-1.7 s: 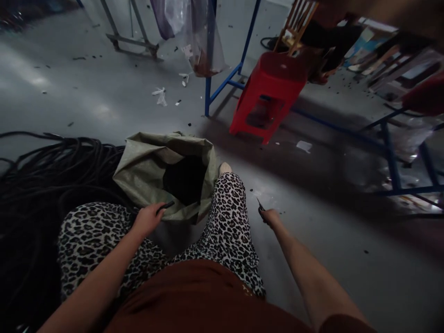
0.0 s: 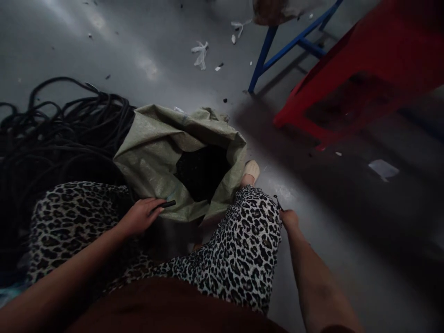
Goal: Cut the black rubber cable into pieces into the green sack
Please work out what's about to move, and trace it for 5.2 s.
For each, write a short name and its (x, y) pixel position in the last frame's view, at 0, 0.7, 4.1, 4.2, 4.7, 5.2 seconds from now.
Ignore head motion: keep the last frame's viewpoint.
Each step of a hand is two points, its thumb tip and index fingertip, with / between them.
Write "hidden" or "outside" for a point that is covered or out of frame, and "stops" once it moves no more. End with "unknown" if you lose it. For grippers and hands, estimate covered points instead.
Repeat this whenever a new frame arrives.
black-handled scissors: (280, 207) (246, 188) (147, 222) (145, 223) (152, 220) (184, 228)
black rubber cable: (166, 204) (162, 211) (143, 201) (141, 202) (145, 204) (172, 212)
left hand: (163, 209)/(168, 202) (159, 214)/(165, 206) (147, 205)/(153, 204) (145, 206)/(153, 204) (152, 209)/(161, 207) (166, 217)/(172, 208)
right hand: (279, 210)/(282, 215) (247, 198)/(255, 184) outside (71, 330)/(70, 309) (153, 234)/(160, 222) (171, 222)/(179, 227)

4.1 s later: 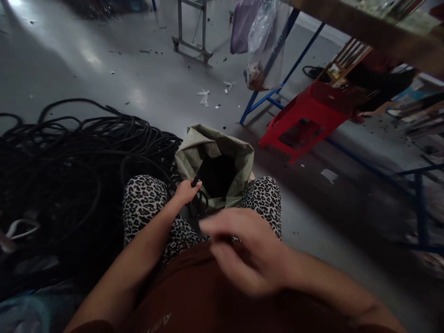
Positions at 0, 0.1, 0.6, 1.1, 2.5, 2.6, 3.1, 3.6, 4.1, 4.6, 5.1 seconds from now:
black-handled scissors: (198, 198) (198, 198) (203, 196) (229, 197) (236, 202) (234, 204) (227, 204) stops
black rubber cable: (195, 182) (195, 182) (199, 183) (213, 192) (212, 185) (210, 184) (213, 186) stops
left hand: (201, 183)/(200, 186) (202, 183)/(201, 185) (208, 183)/(207, 187) (210, 195)/(212, 190) (209, 190)/(211, 185) (207, 189)/(209, 184) (209, 190)/(212, 185) stops
right hand: (214, 231)/(202, 218) (211, 215)/(205, 210) (203, 207)/(204, 200) (221, 192)/(223, 198) (229, 195)/(232, 202) (227, 200)/(230, 207) (220, 207)/(224, 214) (221, 202)/(224, 211) stops

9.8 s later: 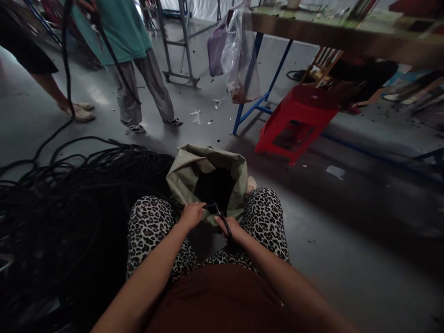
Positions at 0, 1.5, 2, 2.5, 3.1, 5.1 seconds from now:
black-handled scissors: hidden hidden (225, 217) (223, 214) (222, 215) (239, 155)
black rubber cable: (207, 206) (208, 207) (206, 201) (203, 204) (204, 205) (159, 164)
left hand: (203, 210)/(207, 205) (202, 210)/(207, 205) (197, 207)/(203, 202) (198, 210)/(203, 205) (198, 209)/(203, 204) (159, 170)/(156, 158)

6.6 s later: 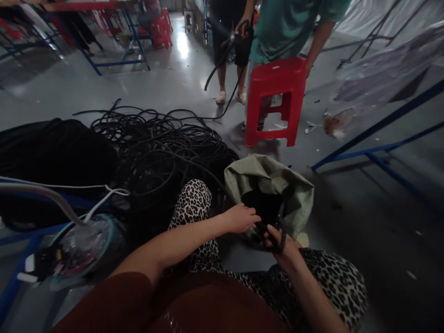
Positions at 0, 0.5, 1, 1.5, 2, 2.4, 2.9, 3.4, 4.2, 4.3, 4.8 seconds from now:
black-handled scissors: (273, 233) (269, 250) (271, 252) (263, 250) (264, 245) (265, 243) (265, 241) (266, 240) (267, 242) (271, 242) (270, 242)
black rubber cable: (260, 224) (257, 233) (261, 239) (251, 206) (256, 212) (256, 216) (255, 218) (257, 216) (257, 220) (259, 223) (257, 231)
left hand: (254, 228)/(258, 222) (253, 233)/(259, 227) (255, 241)/(261, 237) (245, 209)/(248, 206) (249, 214)/(254, 211) (249, 216)/(256, 215) (249, 218)/(254, 217) (251, 217)/(257, 214) (251, 220)/(256, 217) (251, 223)/(257, 221) (251, 230)/(259, 228)
right hand: (267, 225)/(269, 232) (267, 242)/(268, 248) (269, 244)/(270, 248) (258, 244)/(260, 254) (257, 239)/(257, 251) (258, 238)/(259, 249) (258, 234)/(257, 249) (260, 230)/(261, 246) (262, 236)/(261, 249) (265, 235)/(261, 246) (265, 231)/(267, 235)

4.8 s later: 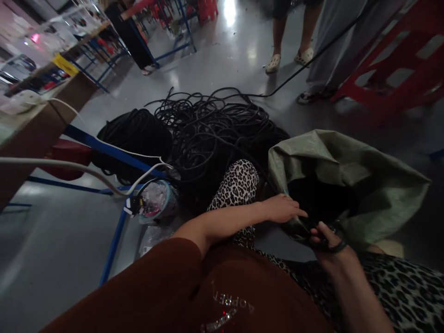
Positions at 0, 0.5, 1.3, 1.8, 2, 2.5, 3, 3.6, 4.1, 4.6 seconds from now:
black-handled scissors: (323, 237) (323, 238) (314, 237) (317, 236) (319, 234) (315, 228) (312, 230) (318, 233) (312, 233) (311, 232)
black rubber cable: (305, 220) (313, 221) (306, 201) (307, 204) (308, 201) (302, 202) (301, 204) (304, 201) (304, 202) (304, 205)
left hand: (297, 217)/(308, 217) (304, 220)/(313, 220) (296, 200)/(305, 200) (298, 203)/(308, 203) (299, 202)/(308, 199) (293, 201)/(301, 200) (291, 202)/(302, 203) (292, 200)/(302, 199) (294, 201)/(303, 200) (295, 205)/(304, 205)
right hand: (316, 223)/(319, 228) (320, 227)/(321, 233) (306, 228)/(304, 243) (307, 225)/(305, 242) (310, 223)/(306, 238) (307, 218)/(307, 232) (302, 222)/(303, 236) (309, 224)/(306, 238) (305, 225)/(300, 239) (304, 224)/(299, 238)

